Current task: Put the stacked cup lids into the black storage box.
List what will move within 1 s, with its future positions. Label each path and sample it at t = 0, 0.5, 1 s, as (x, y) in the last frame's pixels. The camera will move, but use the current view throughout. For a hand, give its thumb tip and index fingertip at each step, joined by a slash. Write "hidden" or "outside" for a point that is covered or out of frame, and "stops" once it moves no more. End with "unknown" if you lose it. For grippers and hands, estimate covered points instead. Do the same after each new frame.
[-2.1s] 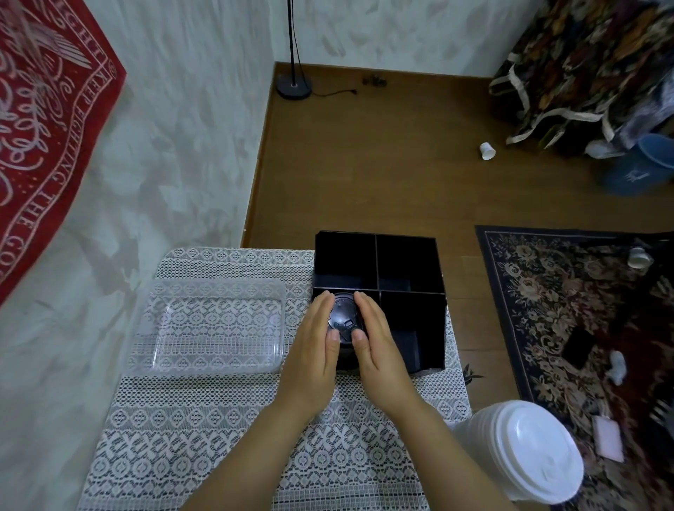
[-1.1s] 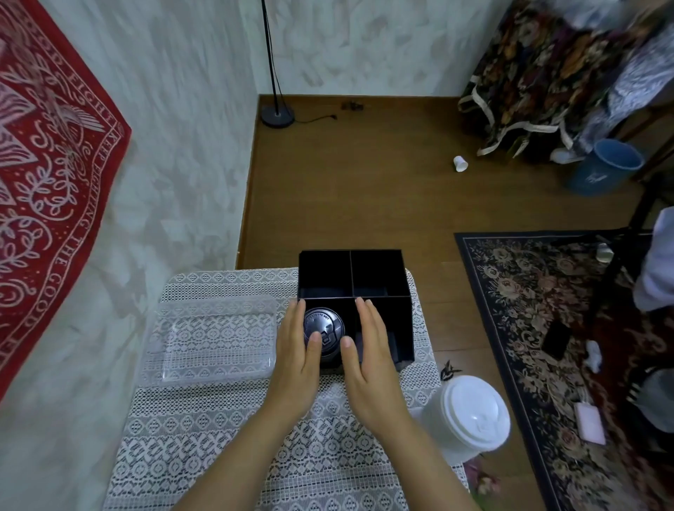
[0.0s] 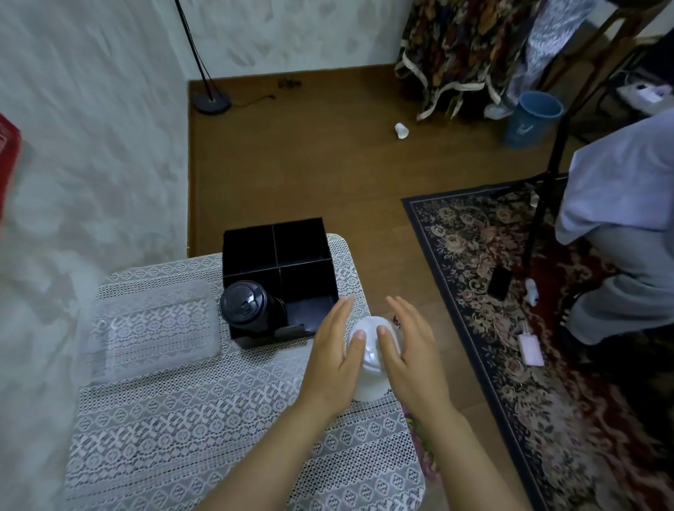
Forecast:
stack of white cup lids: (372, 346) (377, 351) (387, 362)
left hand: (363, 327)/(356, 297) (365, 338)/(366, 320) (375, 349)/(385, 325)
right hand: (380, 326)/(384, 294) (384, 344)/(381, 331) (388, 361)/(384, 341)

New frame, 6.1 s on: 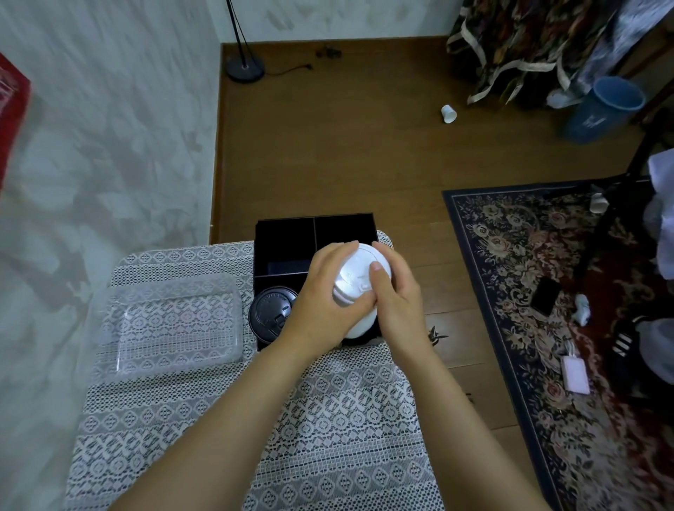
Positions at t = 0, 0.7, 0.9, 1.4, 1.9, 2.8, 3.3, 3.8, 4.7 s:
stack of white cup lids: (359, 278) (357, 282) (356, 285) (355, 276) (357, 276) (361, 278) (359, 272) (353, 221) (345, 212)
left hand: (373, 289)/(360, 244) (370, 296)/(358, 252) (370, 300)/(358, 256) (379, 313)/(334, 252) (367, 315)/(338, 266) (367, 326)/(344, 276) (381, 296)/(338, 262) (368, 259)/(332, 218) (328, 215)/(349, 215)
right hand: (369, 264)/(365, 245) (366, 269)/(361, 251) (364, 273)/(361, 255) (363, 263)/(362, 238) (333, 309)/(356, 255) (339, 306)/(358, 259) (334, 299)/(356, 249) (325, 253)/(353, 195) (330, 233)/(342, 191)

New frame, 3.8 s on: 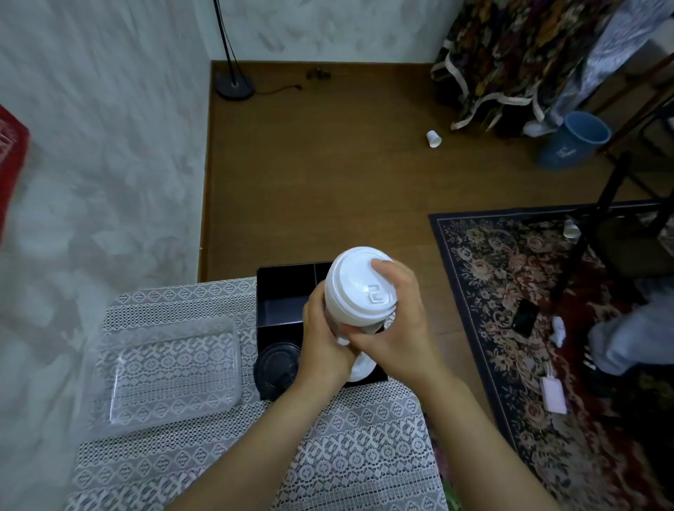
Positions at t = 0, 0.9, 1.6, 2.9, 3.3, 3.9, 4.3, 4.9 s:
stack of white cup lids: (361, 287) (348, 266) (349, 274) (345, 285) stops
left hand: (375, 323)/(339, 278) (331, 268)/(350, 265) (329, 270)/(351, 262) unknown
right hand: (336, 323)/(361, 263) (336, 291)/(346, 247) (355, 274)/(355, 245) (347, 283)/(350, 262) (345, 284)/(351, 262) (348, 296)/(352, 268) (351, 296)/(356, 271) (355, 294)/(357, 266)

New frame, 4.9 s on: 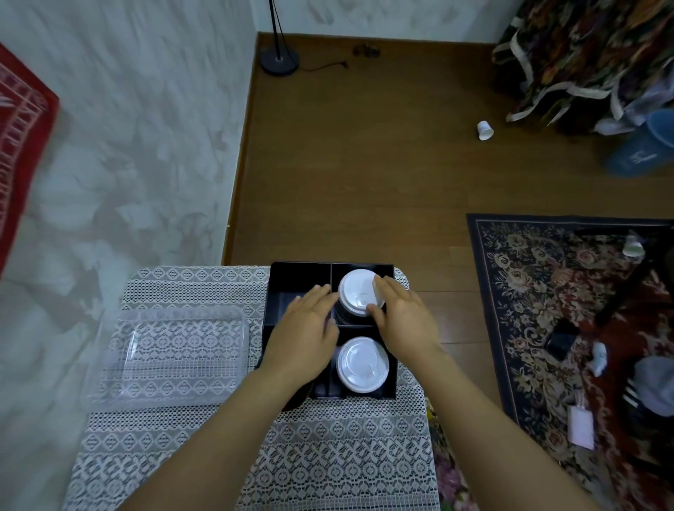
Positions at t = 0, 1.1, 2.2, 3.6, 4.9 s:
stack of black cup lids: (295, 396) (295, 396) (279, 379) (281, 354) (291, 290)
left hand: (333, 312)/(337, 281) (241, 352)/(257, 348) (259, 384)/(281, 381) (259, 370)/(280, 359) (254, 277)/(289, 288)
right hand: (370, 302)/(377, 271) (299, 369)/(328, 314) (275, 410)/(284, 346) (274, 397)/(292, 318) (290, 327)/(307, 265)

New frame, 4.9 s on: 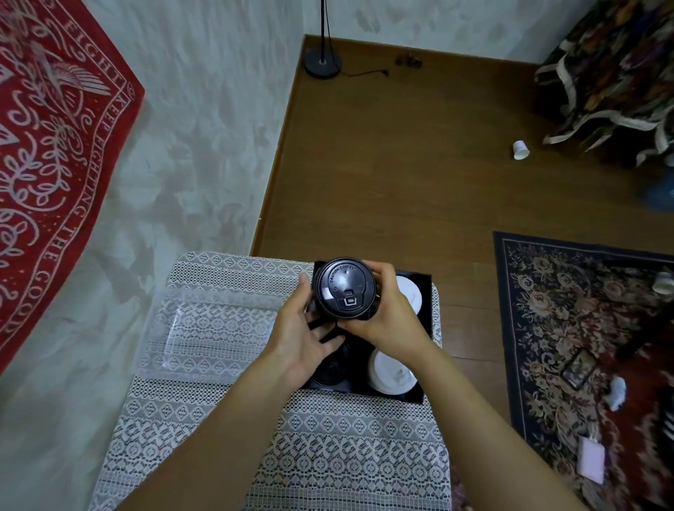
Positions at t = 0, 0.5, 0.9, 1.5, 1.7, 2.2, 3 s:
left hand: (312, 273)/(339, 286) (332, 282)/(341, 283) (332, 279)/(347, 276) (336, 290)/(343, 285) (336, 292)/(332, 291) (341, 288)/(346, 286) (346, 322)/(341, 288)
right hand: (338, 323)/(359, 267) (342, 293)/(357, 263) (352, 272)/(354, 265) (355, 278)/(358, 282) (352, 278)/(359, 273) (365, 302)/(361, 296) (354, 329)/(356, 303)

